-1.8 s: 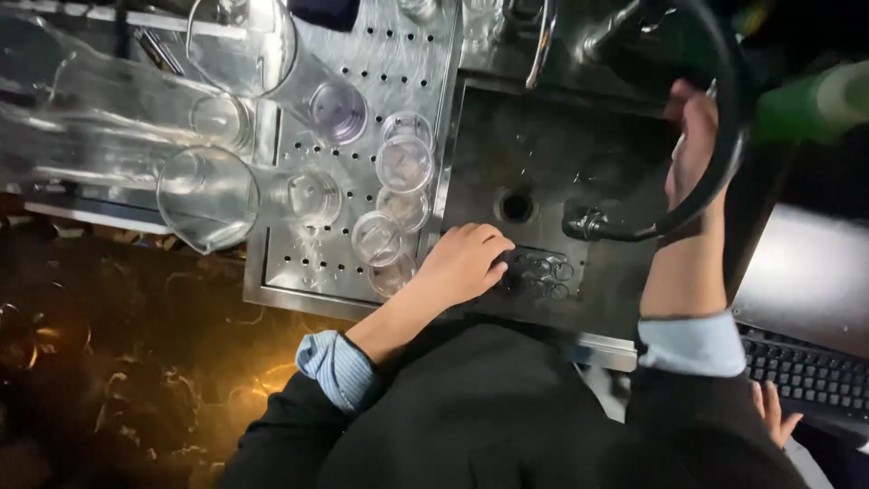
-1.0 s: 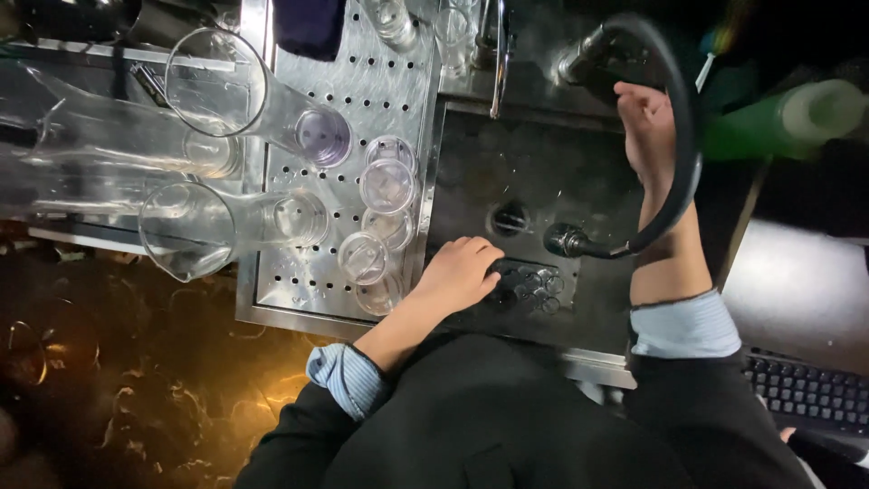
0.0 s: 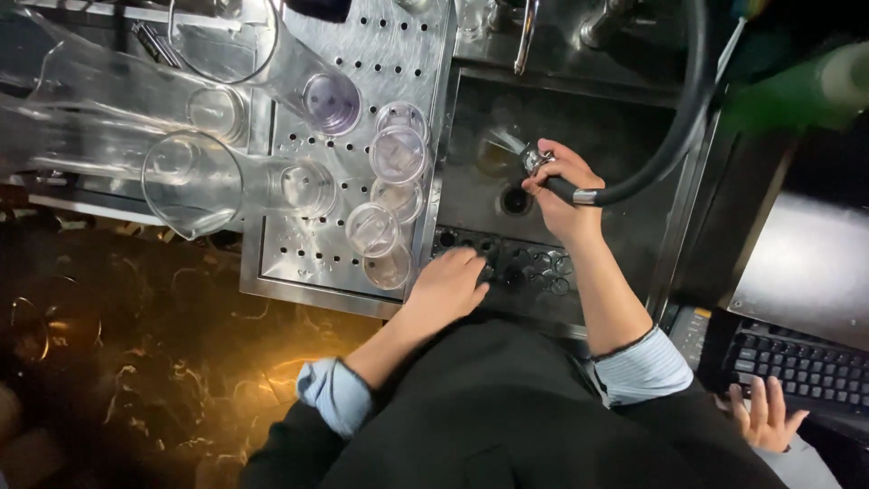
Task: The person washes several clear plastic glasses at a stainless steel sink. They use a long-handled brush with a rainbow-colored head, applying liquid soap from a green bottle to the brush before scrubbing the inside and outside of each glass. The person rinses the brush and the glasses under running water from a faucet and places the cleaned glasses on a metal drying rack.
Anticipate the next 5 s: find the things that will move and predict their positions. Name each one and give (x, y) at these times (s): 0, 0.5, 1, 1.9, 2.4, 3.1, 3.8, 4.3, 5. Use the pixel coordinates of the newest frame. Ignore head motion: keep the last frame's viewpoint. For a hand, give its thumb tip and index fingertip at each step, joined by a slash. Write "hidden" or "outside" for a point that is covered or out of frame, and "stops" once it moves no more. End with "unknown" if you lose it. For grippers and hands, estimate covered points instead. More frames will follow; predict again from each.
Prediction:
green dish soap squeeze bottle: (801, 95) (801, 95) (801, 95) (801, 95) (801, 95) (801, 95) (813, 91) (765, 180) (638, 184)
black flexible faucet hose with chrome nozzle: (698, 82) (692, 93) (695, 85) (724, 100) stops
left hand: (484, 290)/(479, 268) (495, 140)/(498, 146) (503, 154)/(517, 147) (538, 191)/(559, 156) (552, 185)/(562, 156) (510, 200)/(524, 177) (523, 198)/(525, 187) (514, 221)/(529, 199) (524, 208)/(530, 203)
right hand: (521, 178)/(532, 182) (520, 197)/(531, 195) (528, 202)/(532, 200) (555, 205)/(565, 182) (607, 159)/(601, 146) (655, 43)/(661, 55) (761, 83)/outside (731, 184)/outside (618, 179)/(652, 152)

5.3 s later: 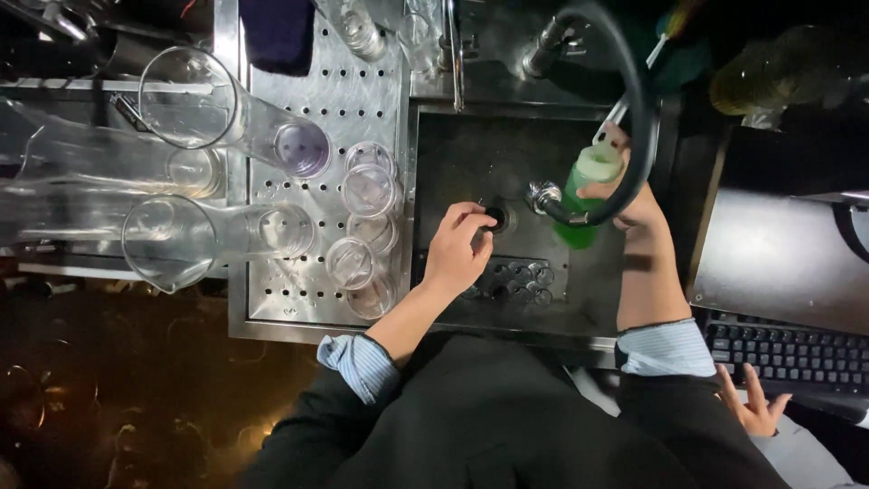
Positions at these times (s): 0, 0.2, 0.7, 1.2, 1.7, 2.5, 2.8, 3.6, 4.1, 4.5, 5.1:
green dish soap squeeze bottle: (588, 193) (581, 187) (610, 283) (486, 326) (503, 308) (498, 315) (499, 314) (503, 286) (520, 275) (546, 283) (544, 269)
rainbow sponge brush with white handle: (644, 71) (641, 77) (744, 173) (474, 228) (481, 249) (500, 285) (496, 286) (471, 230) (421, 267) (436, 281) (422, 284)
left hand: (488, 232)/(494, 226) (484, 232)/(490, 225) (490, 241)/(496, 229) (476, 249)/(452, 181) (480, 271)/(483, 226) (501, 298)/(522, 262) (498, 292)/(515, 279) (489, 253)/(482, 217) (443, 254)/(442, 234) (430, 235)/(460, 223) (433, 252)/(458, 225)
right hand: (568, 199)/(600, 129) (567, 194)/(593, 123) (589, 299)/(646, 234) (480, 354)/(479, 284) (493, 326)/(529, 258) (478, 327)/(484, 300) (481, 329)/(500, 287) (486, 307)/(515, 260) (513, 295)/(534, 237) (542, 307)/(519, 243) (550, 282)/(527, 229)

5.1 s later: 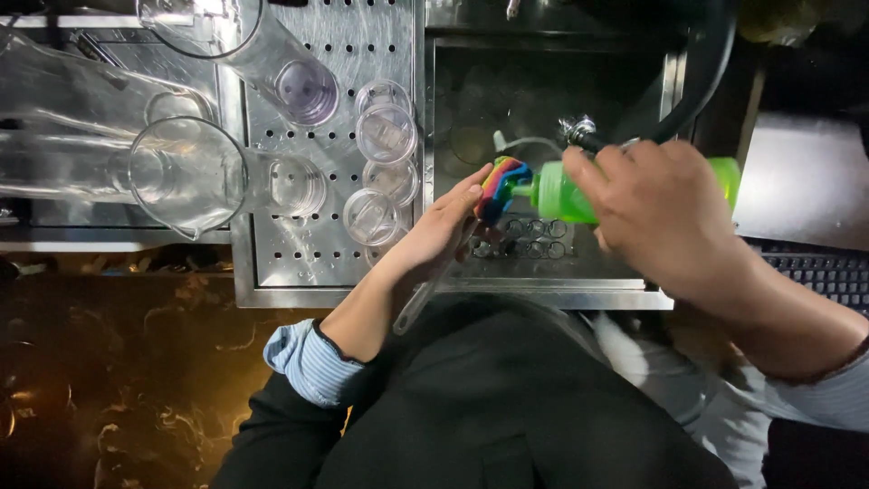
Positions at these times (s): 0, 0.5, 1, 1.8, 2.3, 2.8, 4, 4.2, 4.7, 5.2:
green dish soap squeeze bottle: (618, 190) (601, 184) (820, 127) (729, 25) (737, 31) (741, 18) stops
rainbow sponge brush with white handle: (471, 224) (478, 226) (484, 207) (473, 187) (481, 188) (481, 167) (510, 188) (510, 196) (515, 205) (501, 202)
black flexible faucet hose with chrome nozzle: (716, 41) (716, 41) (716, 41) (716, 41) (716, 41) (707, 9) (692, 14) stops
left hand: (477, 191)/(493, 165) (478, 196)/(504, 183) (498, 167)/(516, 159) (474, 152)/(487, 140) (484, 153)/(490, 143) (481, 137)/(474, 106) (518, 122)/(521, 130) (522, 128)/(525, 136) (539, 132)/(551, 158) (534, 146)/(538, 151)
right hand: (605, 213)/(584, 156) (586, 227)/(602, 141) (813, 144)/outside (703, 25)/(814, 1) (708, 54)/(731, 61) (582, 169)/(586, 136) outside outside outside outside

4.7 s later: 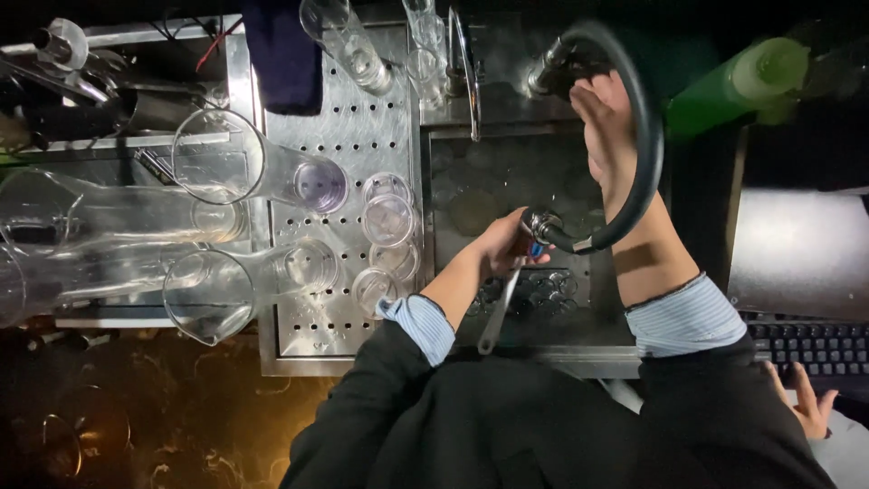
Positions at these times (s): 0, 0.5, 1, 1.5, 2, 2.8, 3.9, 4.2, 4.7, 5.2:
rainbow sponge brush with white handle: (516, 274) (505, 268) (512, 264) (502, 264) (486, 266) (501, 269) stops
black flexible faucet hose with chrome nozzle: (648, 122) (648, 122) (648, 122) (648, 122) (707, 104) (724, 161) stops
left hand: (533, 206)/(548, 228) (533, 215)/(539, 218) (522, 200)/(528, 202) (519, 206)/(517, 207) (479, 201)/(469, 204) (481, 203)/(482, 216) (497, 210)/(493, 213) (473, 203)/(474, 212) (481, 205)/(480, 219) (484, 202)/(482, 214)
right hand: (570, 86)/(587, 90) (576, 84)/(603, 68) (578, 91)/(585, 88) (601, 71)/(603, 60) (706, 197)/(755, 166) (528, 319)/(533, 298) (535, 321)/(523, 321) (521, 331)/(535, 296) (527, 324)/(534, 301) (524, 328)/(529, 300)

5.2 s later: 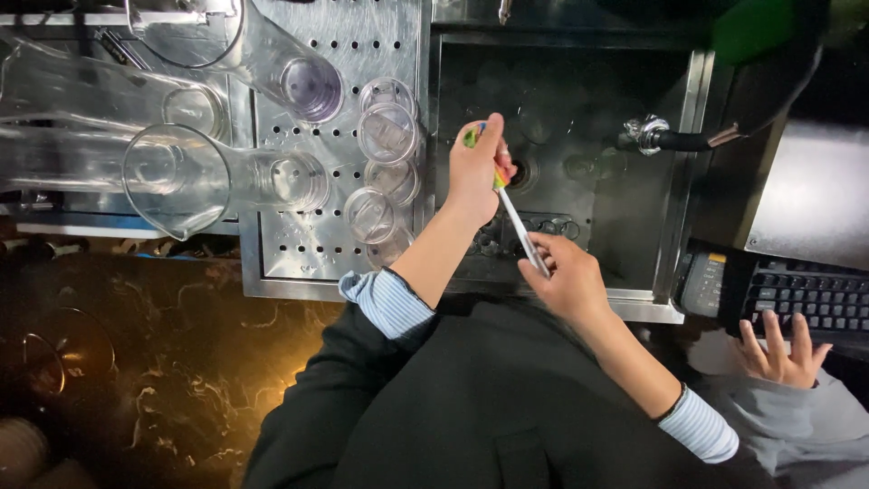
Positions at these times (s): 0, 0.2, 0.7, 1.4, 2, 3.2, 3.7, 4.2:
green dish soap squeeze bottle: (756, 27) (756, 27) (756, 27) (756, 27) (756, 27) (756, 27) (769, 29) (786, 30)
left hand: (497, 116)/(493, 132) (502, 119)/(498, 129) (493, 116)/(493, 130) (490, 114)/(490, 131) (502, 122)/(499, 140) (482, 121)/(480, 131) (486, 123)/(480, 129) (496, 112)/(505, 101)
right hand: (523, 262)/(531, 235) (530, 262)/(518, 260) (532, 258)/(521, 252) (532, 250)/(534, 235) (526, 256)/(517, 258) (791, 164)/(770, 166) unknown

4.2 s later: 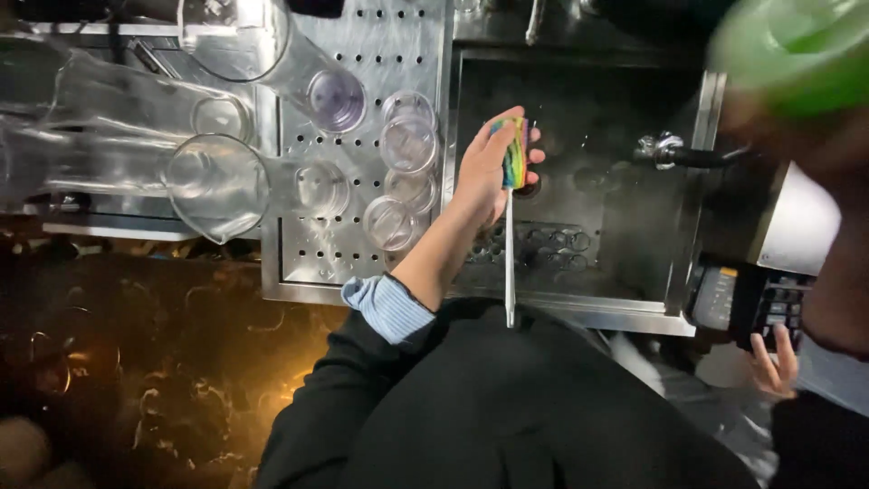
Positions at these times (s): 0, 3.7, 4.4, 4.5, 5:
green dish soap squeeze bottle: (794, 54) (799, 33) (821, 23) stops
rainbow sponge brush with white handle: (509, 206) (510, 210) (548, 206) (524, 209) (505, 220)
black flexible faucet hose with chrome nozzle: (720, 158) (720, 158) (720, 158) (720, 158) (785, 52)
left hand: (509, 125)/(517, 114) (506, 124)/(503, 127) (511, 133)/(511, 126) (515, 131)/(520, 130) (494, 129)/(499, 149)
right hand: (705, 150)/(782, 23) (867, 28)/outside (839, 37)/outside (840, 84)/outside (747, 166)/(675, 157)

